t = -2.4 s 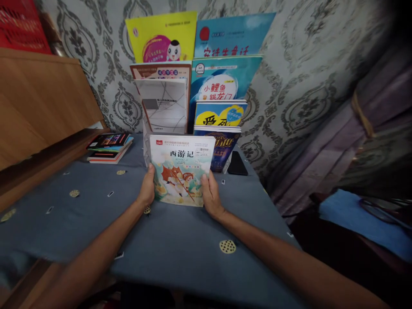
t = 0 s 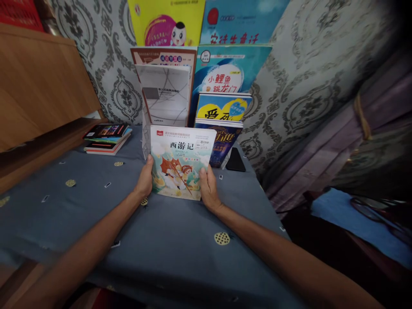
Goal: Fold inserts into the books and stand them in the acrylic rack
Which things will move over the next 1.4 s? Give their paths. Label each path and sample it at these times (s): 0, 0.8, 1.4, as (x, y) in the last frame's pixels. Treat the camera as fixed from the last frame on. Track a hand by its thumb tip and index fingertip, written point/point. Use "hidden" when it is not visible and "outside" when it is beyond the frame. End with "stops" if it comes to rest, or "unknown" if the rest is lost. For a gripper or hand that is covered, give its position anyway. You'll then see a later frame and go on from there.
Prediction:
left hand: (150, 153)/(162, 150) (153, 153)/(162, 153) (156, 154)/(167, 158)

